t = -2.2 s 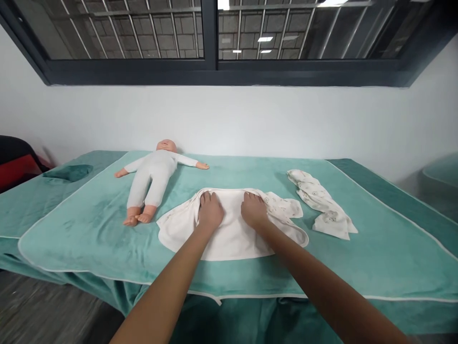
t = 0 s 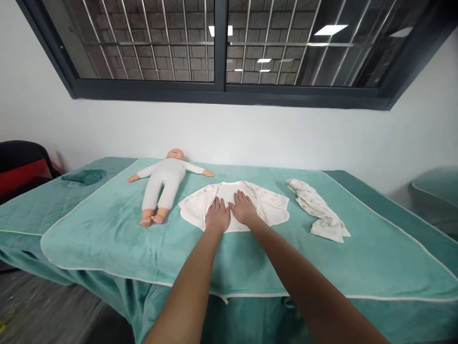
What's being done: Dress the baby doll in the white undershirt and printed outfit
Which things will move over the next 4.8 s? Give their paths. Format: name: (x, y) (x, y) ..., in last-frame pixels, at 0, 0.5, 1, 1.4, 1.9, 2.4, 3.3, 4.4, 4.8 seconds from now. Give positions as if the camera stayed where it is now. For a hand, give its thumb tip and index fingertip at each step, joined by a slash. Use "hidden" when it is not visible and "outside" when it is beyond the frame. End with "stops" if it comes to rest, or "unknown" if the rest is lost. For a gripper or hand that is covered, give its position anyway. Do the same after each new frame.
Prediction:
left hand: (228, 207)/(222, 199) (227, 214)/(222, 205) (221, 219)/(219, 207) (224, 217)/(223, 221) (222, 220)/(220, 223) (225, 220)/(224, 220) (222, 219)/(224, 216) (223, 222)/(225, 220) (223, 222)/(225, 220)
right hand: (230, 203)/(236, 194) (230, 211)/(235, 199) (231, 216)/(234, 203) (228, 216)/(233, 202) (227, 202)/(226, 195) (221, 217)/(215, 207) (214, 205)/(213, 203) (253, 234)/(248, 220) (278, 222)/(271, 223)

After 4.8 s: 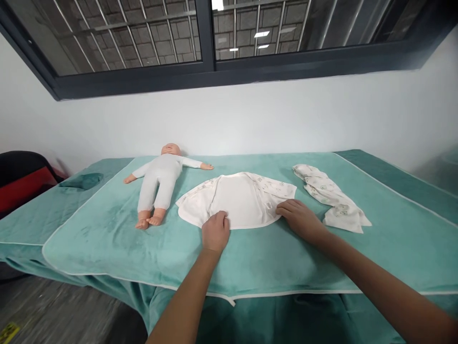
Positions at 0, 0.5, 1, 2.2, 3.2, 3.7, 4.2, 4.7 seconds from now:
left hand: (224, 219)/(226, 217) (224, 218)/(226, 216) (224, 218)/(225, 216) (257, 181)/(258, 181) (254, 182)/(253, 172) (252, 184)/(257, 178) stops
right hand: (285, 215)/(277, 217) (291, 205)/(283, 204) (272, 177)/(270, 180) (290, 166)/(291, 166) (267, 182)/(266, 177) (271, 183)/(265, 177) (279, 187)/(274, 180) (264, 180)/(258, 175)

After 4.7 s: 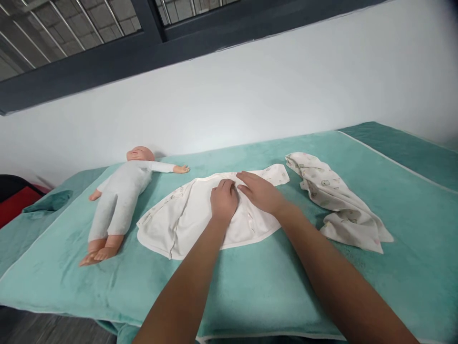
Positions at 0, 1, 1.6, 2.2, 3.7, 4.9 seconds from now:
left hand: (230, 188)/(235, 183) (230, 190)/(234, 177) (233, 189)/(236, 177) (233, 189)/(236, 179) (200, 201)/(206, 190) (187, 220)/(196, 216)
right hand: (240, 187)/(234, 179) (280, 170)/(282, 165) (282, 166)/(283, 165) (281, 169)/(282, 169) (261, 176)/(261, 167) (191, 188)/(196, 188)

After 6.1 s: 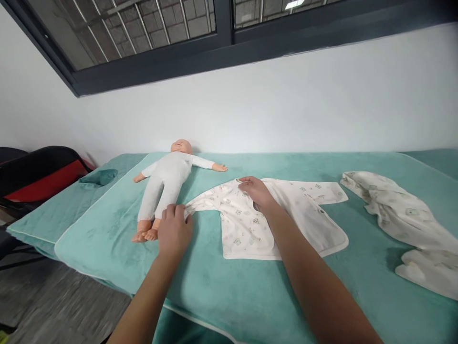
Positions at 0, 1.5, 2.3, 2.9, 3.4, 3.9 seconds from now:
left hand: (189, 215)/(186, 208) (203, 210)/(204, 204) (248, 249)/(238, 246) (223, 241)/(218, 233) (242, 238)/(235, 221) (194, 233)/(199, 228)
right hand: (240, 188)/(239, 182) (235, 189)/(234, 184) (225, 195)/(223, 182) (220, 205)/(213, 190) (217, 212)/(207, 197) (224, 197)/(222, 192)

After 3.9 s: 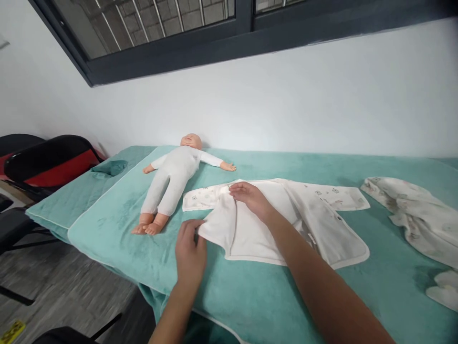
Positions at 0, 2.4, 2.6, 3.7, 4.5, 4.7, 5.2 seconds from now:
white printed baby shirt: (273, 220) (284, 226) (284, 226) (285, 219) (280, 225) (286, 223) (298, 222)
baby doll in white bodysuit: (177, 168) (275, 210) (272, 211) (270, 210) (272, 206) (271, 202) (257, 211)
left hand: (201, 230)/(207, 225) (275, 321)/(266, 288) (236, 232)/(239, 223) (216, 196)/(214, 198) (227, 199)/(227, 201) (227, 199)/(227, 200) (231, 182)/(232, 185)
right hand: (233, 195)/(232, 190) (272, 167)/(284, 153) (239, 171)/(240, 161) (230, 189)/(234, 187) (272, 157)/(277, 169) (286, 165)/(292, 181) (267, 173)/(268, 184)

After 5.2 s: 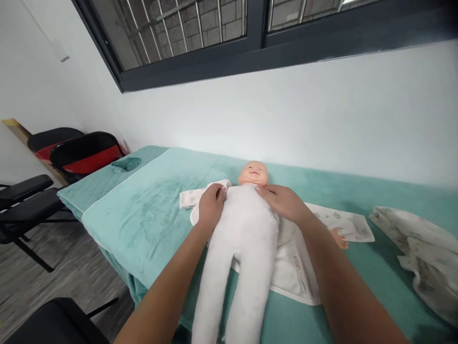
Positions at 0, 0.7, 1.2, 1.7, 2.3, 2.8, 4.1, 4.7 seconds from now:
white printed baby shirt: (283, 244) (281, 246) (272, 237) (267, 235) (262, 235) (261, 237) (263, 234) (288, 246)
left hand: (224, 191)/(226, 194) (207, 219)/(206, 221) (272, 248)/(272, 248) (215, 263)/(223, 247) (198, 254)/(202, 253) (189, 208)/(191, 198) (178, 208)/(184, 199) (304, 211)/(314, 192)
right hand: (259, 187)/(261, 199) (259, 185)/(257, 195) (261, 186)/(261, 197) (249, 192)/(249, 188) (256, 191)/(251, 189) (256, 189)/(254, 190) (323, 232)/(326, 233) (367, 183)/(324, 199)

